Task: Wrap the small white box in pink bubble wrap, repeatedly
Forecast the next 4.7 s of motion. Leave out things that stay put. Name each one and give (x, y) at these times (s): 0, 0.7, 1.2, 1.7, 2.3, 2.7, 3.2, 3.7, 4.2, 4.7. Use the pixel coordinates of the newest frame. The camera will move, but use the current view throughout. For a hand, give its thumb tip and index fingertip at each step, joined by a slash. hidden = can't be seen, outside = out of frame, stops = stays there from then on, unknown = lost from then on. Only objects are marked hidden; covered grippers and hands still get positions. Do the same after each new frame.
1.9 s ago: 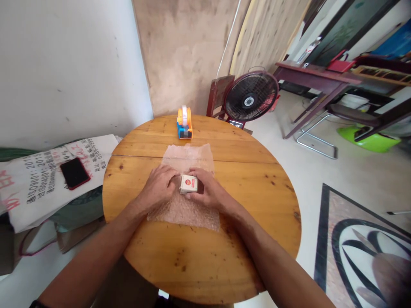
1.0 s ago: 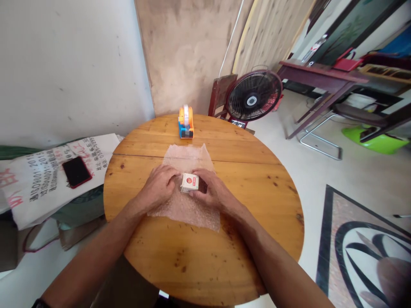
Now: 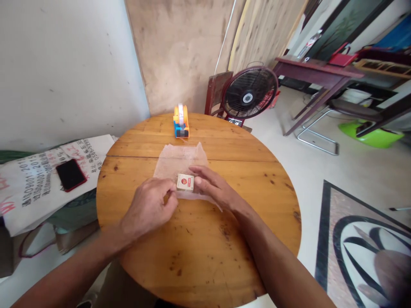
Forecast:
small white box with red logo: (186, 183) (187, 183) (186, 185) (186, 189) (184, 191) (185, 191) (184, 190) (180, 191) stops
left hand: (170, 193)/(174, 196) (180, 181)/(178, 180) (181, 181)/(177, 184) (181, 183)/(178, 186) (178, 185)/(176, 187) (179, 184)/(180, 182) (181, 183)/(182, 181) (177, 182)/(176, 178) (170, 186)/(167, 178) (164, 188)/(160, 178)
right hand: (195, 179)/(188, 170) (194, 181)/(200, 182) (193, 183)/(201, 186) (195, 185)/(202, 187) (193, 186)/(200, 188) (196, 185)/(195, 185) (192, 188)/(186, 182) (186, 193)/(184, 191) stops

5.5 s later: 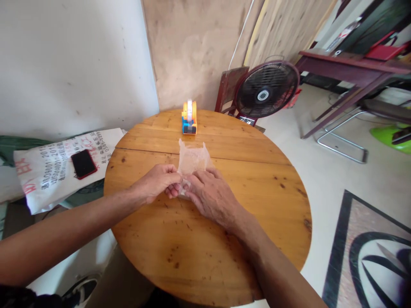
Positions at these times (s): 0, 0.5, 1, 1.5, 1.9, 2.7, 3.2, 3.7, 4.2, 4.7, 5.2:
small white box with red logo: (186, 186) (188, 187) (190, 188) (192, 190) (193, 189) (194, 189) (193, 188) hidden hidden hidden hidden
pink bubble wrap sheet: (192, 169) (194, 167) (197, 169) (201, 178) (203, 179) (197, 177) (191, 174) stops
left hand: (182, 181)/(178, 181) (184, 188)/(187, 188) (189, 187)/(188, 189) (189, 187)/(189, 190) (190, 187)/(190, 189) (189, 187)/(192, 189) (191, 191)/(193, 189) (184, 193)/(192, 188) (186, 189)/(191, 178) stops
right hand: (190, 191)/(186, 187) (196, 191)/(190, 180) (199, 188)/(194, 180) (209, 170)/(200, 172) (202, 149)/(195, 151) (204, 189)/(213, 175) (199, 180)/(203, 181) (192, 182)/(192, 169) (198, 188)/(193, 164) (205, 179)/(196, 172) (210, 160)/(206, 157)

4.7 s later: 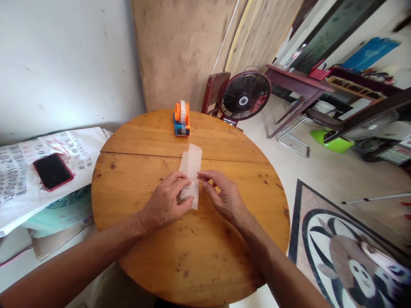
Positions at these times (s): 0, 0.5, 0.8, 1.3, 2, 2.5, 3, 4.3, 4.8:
right hand: (206, 183)/(197, 176) (209, 164)/(205, 160) (196, 143)/(196, 142) (190, 147)/(189, 148) (186, 143)/(189, 144) (194, 140)/(195, 141) (193, 144)/(191, 142) (191, 149)/(194, 154) (191, 148)/(192, 153)

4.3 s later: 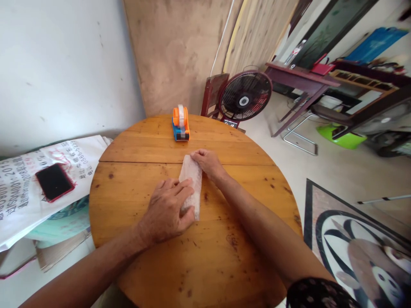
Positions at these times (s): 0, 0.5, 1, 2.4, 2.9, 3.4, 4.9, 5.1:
pink bubble wrap sheet: (191, 183) (191, 185) (190, 191) (191, 208) (192, 198) stops
left hand: (190, 207)/(194, 196) (188, 204)/(193, 193) (186, 202)/(182, 184) (188, 208)/(189, 196) (195, 190)/(189, 196) (192, 184)/(185, 197) (197, 197)/(196, 192) (195, 193)/(195, 190)
right hand: (191, 154)/(193, 159) (189, 154)/(190, 159) (193, 168)/(190, 173) (197, 210)/(187, 210) (200, 179)/(198, 184) (193, 204)/(193, 171) (202, 184)/(200, 189) (199, 185)/(196, 188)

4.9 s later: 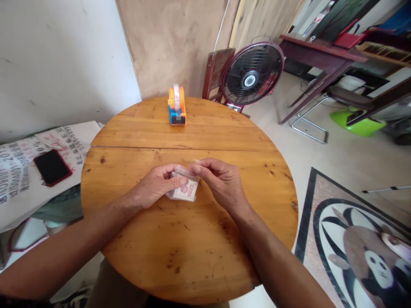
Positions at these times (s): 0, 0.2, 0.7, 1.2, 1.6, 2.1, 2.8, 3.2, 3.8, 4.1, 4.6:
small white box with red logo: (185, 189) (183, 186) (178, 181) (176, 181) (176, 179) (179, 180) (178, 180) (177, 180) (178, 181) (178, 180) (185, 192)
pink bubble wrap sheet: (184, 184) (182, 182) (178, 180) (175, 181) (175, 180) (177, 180) (178, 180) (176, 181) (177, 182) (177, 181) (185, 183)
left hand: (189, 181)/(190, 176) (187, 177)/(189, 175) (177, 179)/(185, 169) (176, 177)/(183, 169) (175, 176)/(183, 168) (175, 176)/(184, 170) (170, 166)/(173, 161) (175, 172)/(176, 163) (175, 174)/(177, 165) (178, 177)/(178, 163) (180, 196)/(186, 160)
right hand: (193, 167)/(192, 173) (191, 168)/(188, 172) (185, 170)/(180, 171) (182, 178)/(177, 179) (184, 186)/(177, 182) (186, 190)/(181, 163) (192, 178)/(188, 173) (182, 186)/(181, 176) (182, 176)/(182, 177) (186, 172)/(185, 175) (206, 156)/(205, 162)

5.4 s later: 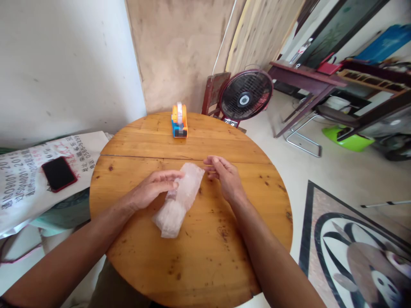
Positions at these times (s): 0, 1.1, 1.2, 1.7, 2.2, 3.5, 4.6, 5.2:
small white box with red logo: (171, 216) (188, 196) (187, 196) (186, 193) stops
pink bubble wrap sheet: (179, 200) (188, 184) (189, 185) (191, 176) (191, 176) (184, 178) (186, 176) (184, 187)
left hand: (180, 185)/(186, 177) (185, 187)/(187, 168) (186, 189)/(188, 168) (180, 178)/(181, 163) (180, 176)/(176, 167) (160, 161)/(155, 160) (167, 193)/(174, 197) (174, 190)/(179, 186)
right hand: (212, 158)/(208, 161) (194, 169)/(196, 170) (186, 176)/(191, 171) (205, 166)/(206, 171) (202, 165)/(200, 165) (211, 163)/(213, 165) (211, 167)/(210, 162) (211, 168)/(210, 161)

